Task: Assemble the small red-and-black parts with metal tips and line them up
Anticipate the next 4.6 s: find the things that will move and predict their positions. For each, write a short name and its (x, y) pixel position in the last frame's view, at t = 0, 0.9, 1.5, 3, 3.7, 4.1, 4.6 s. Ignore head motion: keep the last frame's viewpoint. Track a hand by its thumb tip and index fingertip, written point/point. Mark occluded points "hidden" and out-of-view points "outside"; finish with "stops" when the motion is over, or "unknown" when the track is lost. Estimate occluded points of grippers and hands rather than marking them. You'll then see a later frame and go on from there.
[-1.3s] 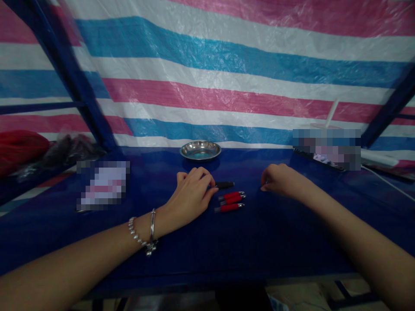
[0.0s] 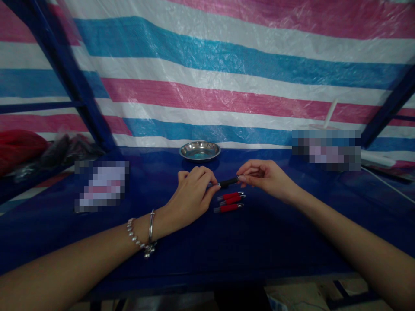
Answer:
right hand: (238, 180)/(239, 177) (238, 184)/(238, 179) (237, 182)/(240, 180) (239, 183)/(241, 183) (240, 183)/(240, 188) (238, 180)/(237, 181) (238, 184)/(241, 178)

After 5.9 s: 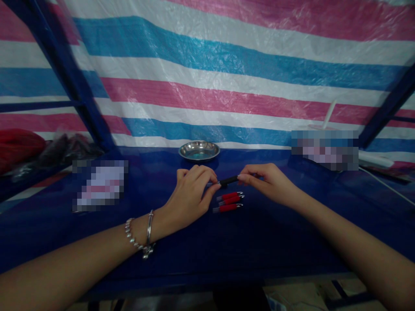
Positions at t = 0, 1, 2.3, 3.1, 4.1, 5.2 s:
black pen grip with metal tip: (229, 181) (228, 180) (227, 183) (227, 183) (221, 181) (222, 193)
right hand: (237, 178)/(240, 185) (238, 181)/(237, 178) (238, 185)/(242, 189) (238, 185)/(243, 189) (245, 172)/(246, 173) (256, 174)/(256, 174)

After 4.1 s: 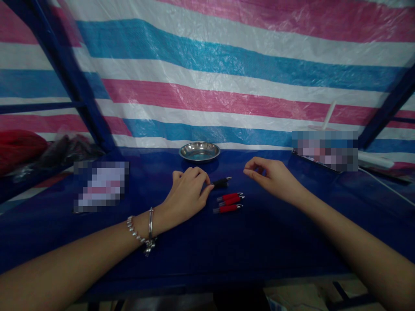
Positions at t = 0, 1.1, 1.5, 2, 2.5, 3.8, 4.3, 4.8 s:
black pen grip with metal tip: (221, 181) (222, 193) stops
black pen grip with metal tip: (220, 187) (220, 187) (220, 187) (220, 188) (226, 178) stops
right hand: (245, 172)/(246, 173) (256, 174)/(256, 175) (263, 180)/(263, 177) (265, 184)/(265, 182) (240, 178)/(239, 176) (238, 183)/(238, 177) (237, 176)/(239, 184) (238, 178)/(238, 180)

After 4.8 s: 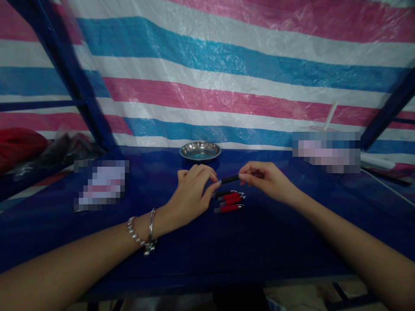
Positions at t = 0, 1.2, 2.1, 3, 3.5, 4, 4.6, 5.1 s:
black pen grip with metal tip: (230, 180) (230, 179) (230, 181) (221, 188) (227, 188) stops
red pen grip with metal tip: (229, 208) (229, 208) (229, 208) (229, 208) (229, 207) (230, 209) (233, 210) (233, 197)
left hand: (216, 184)/(217, 185) (216, 184)/(217, 185) (216, 184)/(217, 185) (214, 185)/(213, 186) (226, 212)/(221, 208) (224, 215)/(219, 212) (225, 215)/(231, 205) (226, 201)/(223, 201)
right hand: (239, 178)/(239, 180) (240, 181)/(239, 178) (240, 181)/(239, 181) (232, 183)/(232, 182) (237, 181)/(237, 183) (238, 183)/(239, 186) (236, 180)/(241, 186) (236, 175)/(242, 186)

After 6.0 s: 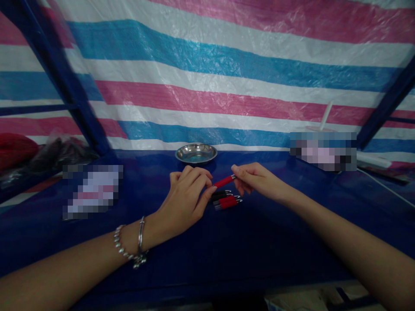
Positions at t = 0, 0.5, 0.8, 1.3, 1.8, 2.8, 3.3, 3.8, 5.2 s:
red pen grip with metal tip: (223, 181) (220, 184) (218, 181) (219, 181) (219, 182) (221, 181) (222, 182) (230, 212) (221, 212)
left hand: (214, 188)/(212, 191) (209, 185)/(210, 190) (209, 184)/(208, 189) (210, 184)/(209, 187) (209, 185)/(208, 187) (211, 185)/(209, 188) (211, 187)/(210, 189) (221, 212)/(220, 213) (210, 218)/(211, 214)
right hand: (231, 169)/(238, 191) (228, 178)/(239, 191) (226, 181)/(229, 181) (226, 180)/(229, 177) (227, 179)/(228, 179) (228, 175)/(230, 182) (233, 175)/(233, 175) (253, 180)/(251, 182) (241, 202)/(239, 198)

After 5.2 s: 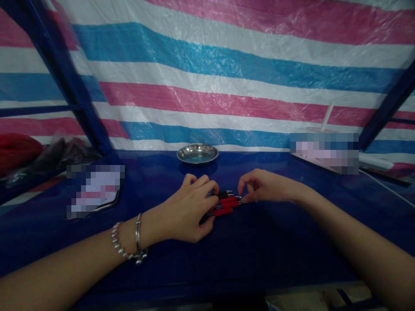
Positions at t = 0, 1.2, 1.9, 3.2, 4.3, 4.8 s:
red pen grip with metal tip: (228, 200) (224, 195) (223, 186) (223, 181) (222, 180) (223, 186)
left hand: (212, 218)/(212, 214) (216, 194)/(215, 191) (213, 188)/(211, 190) (211, 185)/(211, 189) (211, 185)/(211, 188) (215, 190)/(212, 195)
right hand: (242, 202)/(240, 198) (234, 197)/(233, 196) (232, 186)/(233, 196) (231, 174)/(234, 189) (234, 180)/(234, 176) (248, 186)/(244, 189)

